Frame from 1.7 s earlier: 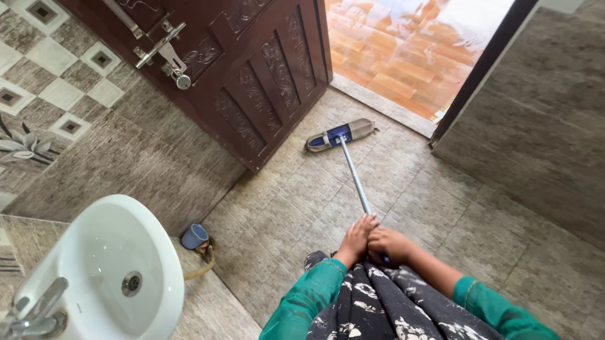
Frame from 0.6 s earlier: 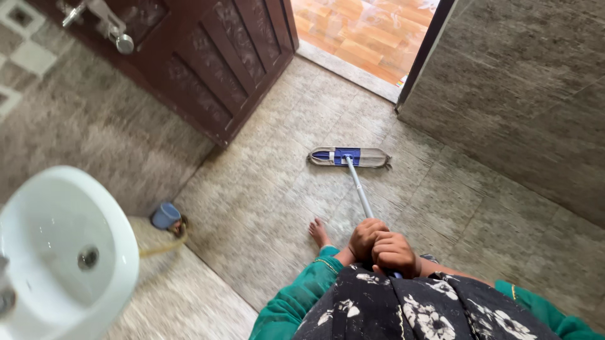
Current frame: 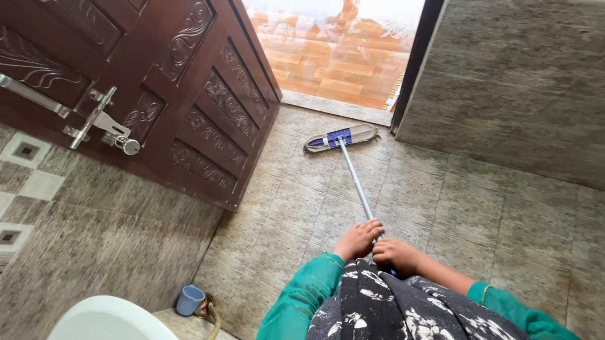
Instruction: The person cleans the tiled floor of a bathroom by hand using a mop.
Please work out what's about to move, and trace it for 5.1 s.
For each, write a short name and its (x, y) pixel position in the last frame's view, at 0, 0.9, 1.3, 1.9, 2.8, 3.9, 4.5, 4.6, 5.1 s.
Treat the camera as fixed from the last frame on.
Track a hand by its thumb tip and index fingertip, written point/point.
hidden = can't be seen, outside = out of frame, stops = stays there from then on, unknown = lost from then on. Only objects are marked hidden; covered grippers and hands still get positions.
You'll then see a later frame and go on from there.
flat mop with blue and grey head and metal handle: (355, 179) (386, 299) (364, 240) (363, 186) (383, 283) (352, 199) (371, 282) (363, 267) (325, 172)
left hand: (375, 240)/(383, 229) outside (391, 303)/(394, 298) (374, 248)/(379, 242) outside (373, 260)/(377, 253) outside (411, 339)/(407, 330) (356, 234)/(356, 229)
right hand: (385, 271)/(383, 266) outside outside/(376, 330) (363, 272)/(367, 266) outside (372, 294)/(372, 288) outside outside (338, 252)/(348, 251)

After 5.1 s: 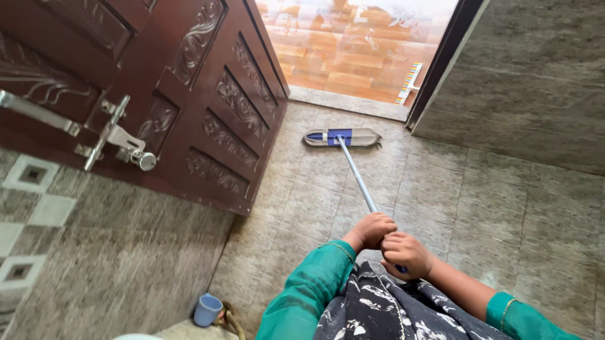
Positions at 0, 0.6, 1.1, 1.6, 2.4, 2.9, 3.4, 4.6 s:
flat mop with blue and grey head and metal handle: (357, 176) (371, 202) (403, 292) (344, 204) (344, 216) (389, 307) (353, 214) (424, 249)
left hand: (391, 238)/(390, 234) (400, 251)/(400, 248) outside/(453, 336) (396, 259)/(394, 253) (380, 269)/(384, 257) outside (402, 276)/(396, 273) (477, 301)/(474, 295)
right hand: (382, 262)/(393, 261) (404, 287)/(405, 282) outside (385, 284)/(397, 284) (377, 302)/(380, 300) outside (385, 309)/(399, 310) outside

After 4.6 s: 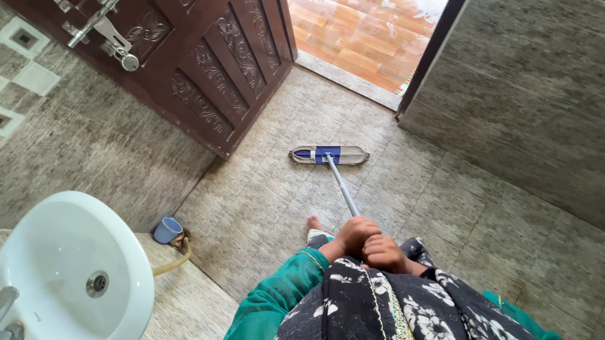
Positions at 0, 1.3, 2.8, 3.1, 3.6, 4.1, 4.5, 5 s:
flat mop with blue and grey head and metal handle: (341, 184) (371, 116) (369, 81) (442, 107) (446, 116) (333, 121) (343, 136) (434, 206)
left hand: (376, 242)/(375, 237) (405, 162)/(403, 160) (407, 116)/(406, 118) (474, 131)/(467, 133) (508, 133)/(496, 135) (384, 152)/(384, 152) (391, 162)/(388, 164) (494, 213)/(486, 207)
right hand: (360, 267)/(375, 263) (415, 176)/(424, 171) (440, 120)/(433, 116) (533, 129)/(535, 123) (557, 134)/(554, 126) (409, 161)/(407, 157) (419, 180)/(415, 176) (549, 238)/(549, 225)

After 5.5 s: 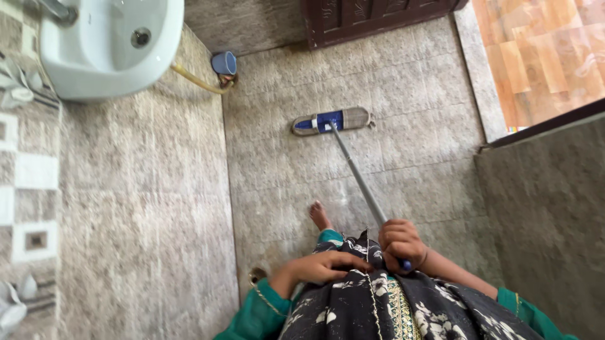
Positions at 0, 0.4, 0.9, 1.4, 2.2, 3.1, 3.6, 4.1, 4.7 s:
flat mop with blue and grey head and metal handle: (352, 164) (323, 85) (329, 150) (353, 245) (317, 103) (289, 240) (263, 162) (251, 118) (258, 226)
left hand: (349, 277)/(367, 269) (356, 250)/(374, 245) (349, 255)/(343, 244) (357, 313)/(362, 313) (342, 160)/(341, 160) (338, 285)/(339, 281) (303, 221)/(305, 216) (267, 180)/(277, 166) (286, 275)/(292, 269)
right hand: (381, 248)/(389, 251) (354, 148)/(355, 153) (347, 205)/(352, 206) (388, 309)/(396, 312) (326, 180)/(330, 179) outside (272, 252)/(281, 254) (249, 199)/(253, 195) (250, 306)/(260, 307)

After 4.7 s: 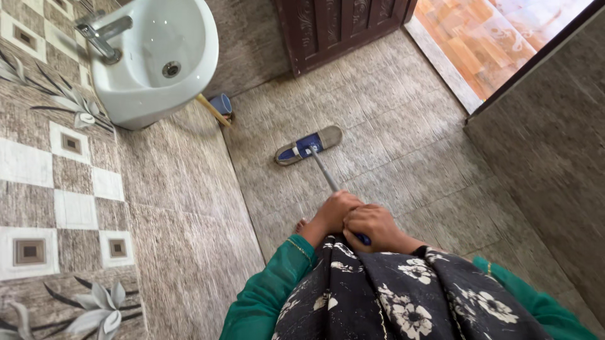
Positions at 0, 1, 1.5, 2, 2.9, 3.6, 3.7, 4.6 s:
flat mop with blue and grey head and metal handle: (325, 173) (304, 103) (328, 153) (362, 201) (376, 91) (394, 181) (396, 188) (412, 85)
left hand: (359, 217)/(362, 212) (328, 159)/(326, 159) (346, 209)/(351, 206) (377, 261)/(378, 254) (366, 156)/(375, 148) (398, 243)/(409, 236) (399, 254)/(406, 246) (401, 149)/(405, 145)
right hand: (346, 232)/(353, 232) (315, 172)/(321, 170) (335, 225)/(343, 225) (353, 271)/(365, 275) (356, 168)/(354, 167) (373, 253)/(389, 259) (380, 261)/(395, 264) (393, 163)/(396, 161)

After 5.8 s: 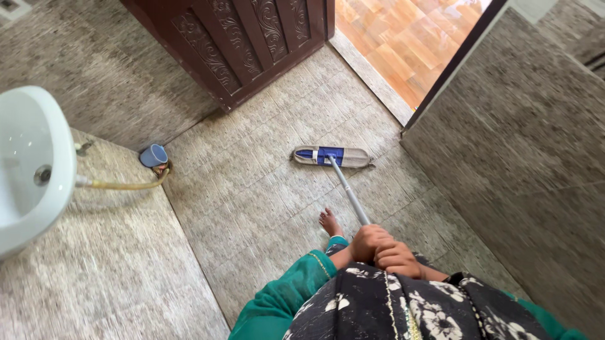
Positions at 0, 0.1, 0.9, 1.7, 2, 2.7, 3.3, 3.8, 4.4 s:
flat mop with blue and grey head and metal handle: (347, 188) (339, 170) (340, 127) (372, 171) (337, 125) (335, 134) (361, 202) (302, 144) (300, 156)
left hand: (390, 251)/(390, 246) (385, 230)/(384, 225) (373, 183)/(377, 175) (422, 222)/(420, 218) (382, 183)/(379, 179) (367, 186)/(366, 185) (423, 259)/(421, 245) (357, 199)/(350, 193) (337, 216)/(336, 211)
right hand: (385, 276)/(391, 271) (379, 250)/(384, 248) (374, 201)/(379, 197) (431, 249)/(429, 244) (373, 198)/(383, 192) (368, 211)/(368, 205) (422, 278)/(431, 269) (342, 212)/(356, 211) (338, 233)/(335, 228)

